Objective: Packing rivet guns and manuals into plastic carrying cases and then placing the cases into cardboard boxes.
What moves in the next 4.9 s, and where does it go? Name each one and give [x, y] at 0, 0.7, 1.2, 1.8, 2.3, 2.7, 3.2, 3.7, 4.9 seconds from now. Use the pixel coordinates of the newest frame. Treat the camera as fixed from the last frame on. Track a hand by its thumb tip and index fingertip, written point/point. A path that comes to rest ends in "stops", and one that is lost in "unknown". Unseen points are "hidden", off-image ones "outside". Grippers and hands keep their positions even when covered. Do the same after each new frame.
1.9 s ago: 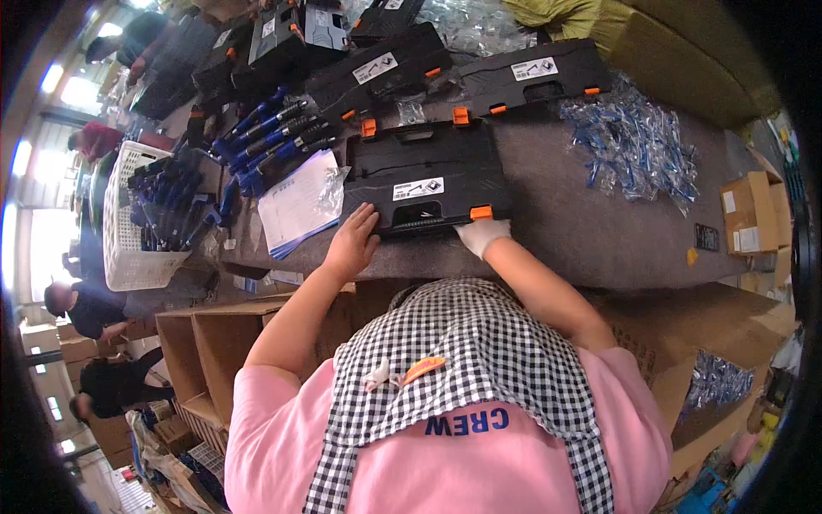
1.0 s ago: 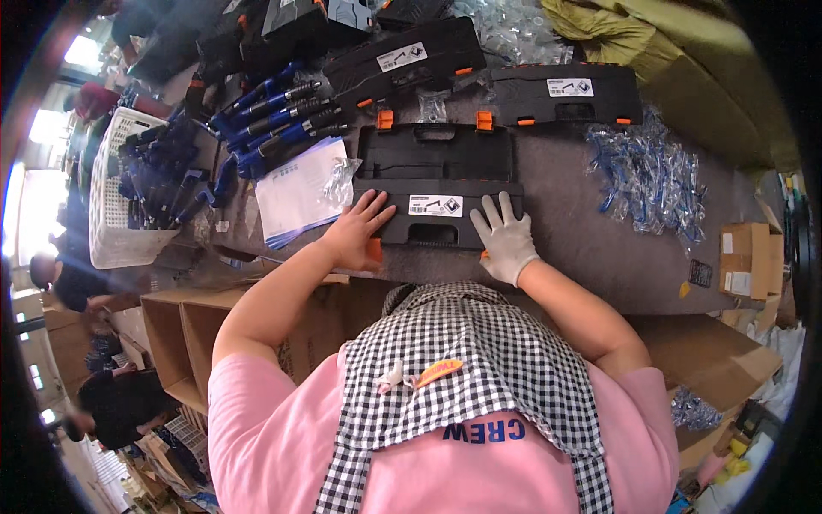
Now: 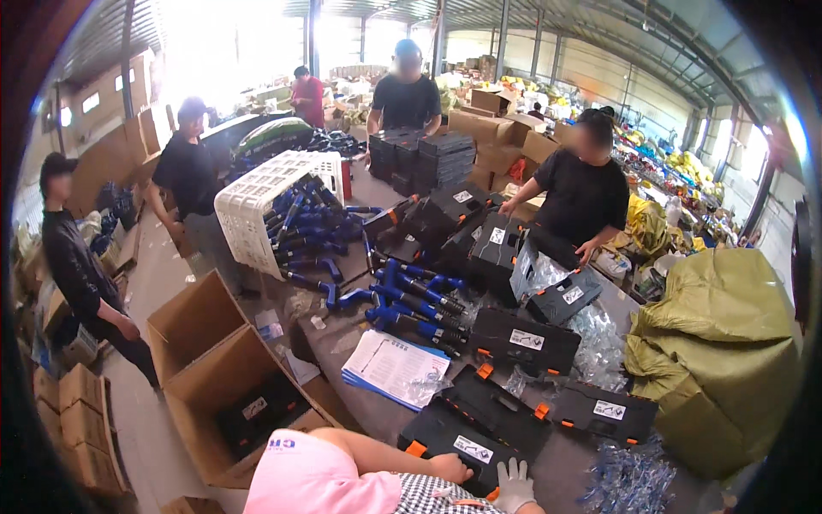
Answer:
black plastic carrying case with orange latches: [465, 452] [468, 457] [467, 455] [477, 442] [492, 411] [491, 424] [495, 422] [490, 424] [245, 382]
black plastic carrying case with orange latches: [495, 411] [495, 411] [495, 411] [495, 411] [495, 411] [495, 411] [495, 411] [495, 411] [471, 437]
left hand: [459, 479]/[460, 475] [412, 464]/[457, 442] [412, 462]/[453, 439] [427, 444]/[443, 432] [446, 416]/[466, 396] [447, 414]/[466, 396] [443, 409]/[468, 390] [450, 416]/[468, 399] [259, 401]/[244, 394]
right hand: [484, 500]/[502, 461] [485, 501]/[500, 466] [487, 496]/[501, 464] [467, 461]/[467, 448] [521, 445]/[534, 413] [528, 455]/[534, 438] [528, 455]/[535, 436] [524, 459]/[533, 444] [485, 461]/[492, 435]

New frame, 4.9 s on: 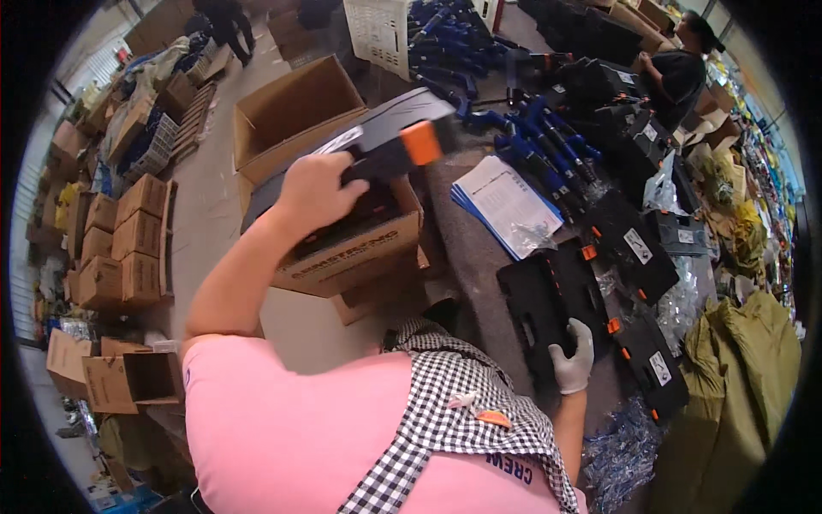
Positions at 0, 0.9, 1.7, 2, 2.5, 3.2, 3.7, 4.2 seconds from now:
black plastic carrying case with orange latches: [349, 161] [335, 218] hidden hidden hidden hidden hidden hidden
black plastic carrying case with orange latches: [555, 312] [563, 296] [552, 315] [540, 330] [551, 324] [559, 318] [550, 318] [550, 318]
blue and black rivet gun: hidden hidden hidden hidden [564, 174] [586, 161] [561, 332] [544, 320]
left hand: [360, 186]/[343, 175] [338, 227]/[336, 226] [579, 267]/[581, 258] [595, 296]/[591, 280] [604, 268]/[615, 261] [591, 180]/[592, 174] [532, 303]/[522, 297] [513, 276]/[510, 261]
right hand: [554, 345]/[575, 321] [526, 344]/[531, 331] [535, 360]/[544, 355] [511, 382]/[518, 380] [547, 373]/[553, 372] [554, 315]/[576, 304] [579, 371]/[579, 363] [558, 352]/[559, 347]

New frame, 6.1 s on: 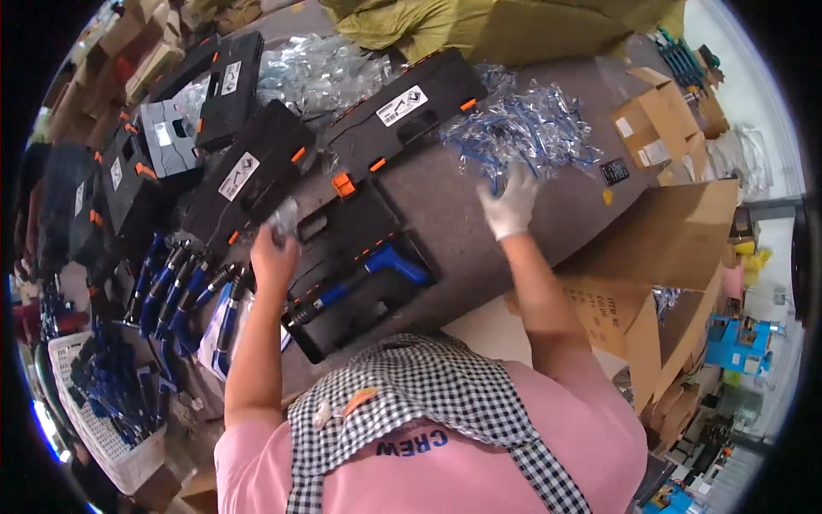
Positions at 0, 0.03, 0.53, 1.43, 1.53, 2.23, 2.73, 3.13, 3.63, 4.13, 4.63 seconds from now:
blue and black rivet gun: [230, 319] [230, 319] [230, 319] [230, 319] [230, 319] [230, 319] [230, 319] [230, 319] [217, 332] [209, 334] [209, 334]
small clear bag of parts: [284, 221] [288, 243] [317, 322] [310, 338] stops
blue safety glasses in clear wrapper: hidden hidden [512, 137] [369, 288] [368, 290] [355, 304] stops
white and blue paper manual: [231, 337] [231, 337] [231, 337] [231, 337] [231, 337] [231, 337] [231, 337] [231, 337] [231, 337] [231, 337] [236, 357]
small clear bag of metal parts: [257, 317] [257, 317] [257, 317] [257, 317] [257, 317] [257, 317] [255, 308] [245, 321] [221, 334] [220, 340] [234, 346]
left hand: [291, 238]/[279, 231] [291, 257]/[280, 250] [324, 325]/[317, 321] [352, 293]/[350, 277] [359, 300]/[358, 286] [288, 344]/[275, 337] [292, 338]/[278, 312] [287, 342]/[263, 319] [255, 341]/[239, 327] [263, 346]/[240, 335] [282, 343]/[263, 326]
right hand: [474, 189]/[502, 163] [482, 175]/[516, 150] [503, 140]/[509, 129] [394, 297]/[388, 282] [385, 283]/[375, 259] [390, 288]/[373, 276] [390, 280]/[379, 258] [389, 280]/[381, 258] [389, 274]/[380, 258] [391, 281]/[381, 254] [400, 271]/[392, 244]

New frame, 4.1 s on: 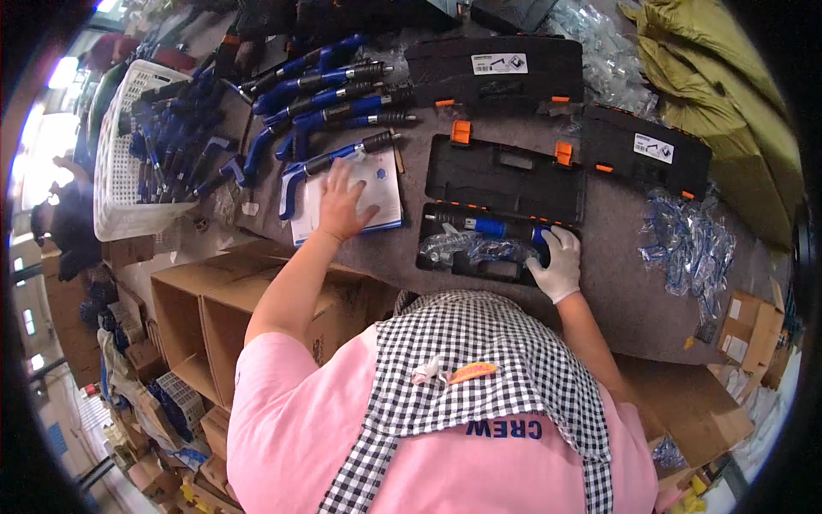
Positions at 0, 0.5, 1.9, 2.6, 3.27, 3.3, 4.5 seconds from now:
black plastic carrying case with orange latches: [502, 211] [502, 211] [502, 211] [507, 237] [495, 240] [498, 245] [502, 238]
white and blue paper manual: [344, 198] [346, 196] [496, 212] hidden hidden hidden hidden
small clear bag of metal parts: [347, 171] [352, 190] stops
left hand: [376, 209]/[363, 183] [395, 221]/[392, 193] [495, 202]/[493, 179] [437, 249]/[428, 226] [436, 287]/[451, 235] [433, 284]/[450, 233] [462, 282]/[477, 260]
right hand: [533, 258]/[546, 232] [550, 259]/[566, 235] [504, 269]/[502, 237] [510, 234]/[510, 219] [549, 315]/[561, 283] [552, 297]/[572, 257] [515, 308]/[515, 294]

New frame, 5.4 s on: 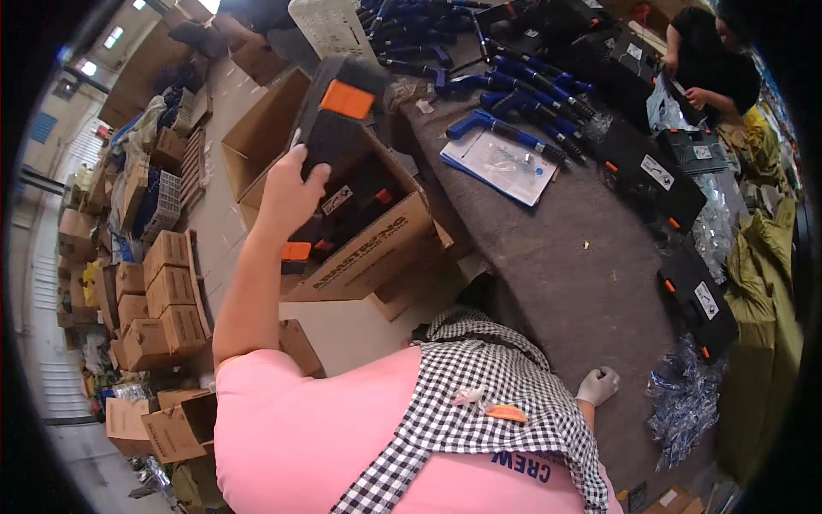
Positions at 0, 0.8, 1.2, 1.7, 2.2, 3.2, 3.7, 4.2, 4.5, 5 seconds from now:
black plastic carrying case with orange latches: [324, 161] [375, 213] [375, 213] [375, 213] [375, 213] hidden hidden hidden hidden hidden
black plastic carrying case with orange latches: [651, 177] [651, 177] [651, 177] [646, 184] [657, 173] [603, 246] [589, 186] [589, 186] [615, 208] [598, 291]
white plastic basket of rivet guns: [347, 28] [347, 28] [347, 28] [347, 28] [347, 28] [347, 28] [416, 7] [410, 17] stops
left hand: [324, 167]/[317, 163] [362, 237]/[362, 241] [369, 126]/[362, 126] [614, 176]/[613, 192] [616, 161]/[610, 170] [431, 27]/[427, 31] [319, 15]/[312, 28] [300, 33]/[304, 46] [306, 20]/[320, 18] [322, 19]/[306, 23]
right hand: [601, 373]/[603, 371] [597, 375]/[597, 376] [617, 341]/[621, 344] [672, 319]/[668, 308] [643, 295]/[630, 291] [620, 286]/[611, 283] [511, 81]/[506, 86] [466, 157]/[459, 137] [581, 224]/[580, 226] [633, 329]/[621, 330]

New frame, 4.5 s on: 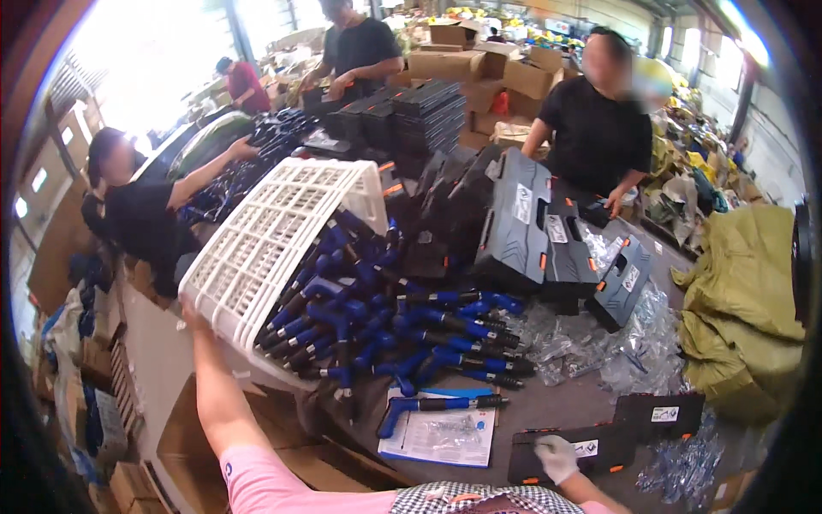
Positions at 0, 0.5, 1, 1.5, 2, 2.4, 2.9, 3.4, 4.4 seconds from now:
black plastic carrying case with orange latches: [572, 454] [571, 467] [566, 464] [566, 469] [561, 458] [567, 468] [560, 489] [573, 491] [581, 470]
left hand: [177, 292]/[191, 280] [192, 298]/[178, 303] [522, 504]/[511, 509] [490, 450]/[499, 460] [495, 445]/[500, 455] [496, 454]/[501, 461] [491, 474]/[495, 484] [501, 473]/[501, 483] [541, 436]/[537, 403]
right hand: [538, 447]/[537, 443] [614, 466]/[603, 466] [618, 454]/[601, 452] [574, 453]/[550, 453] [566, 438]/[544, 445] [546, 460]/[534, 459] [569, 484]/[550, 485] [565, 497]/[561, 495] [567, 495]/[570, 488]

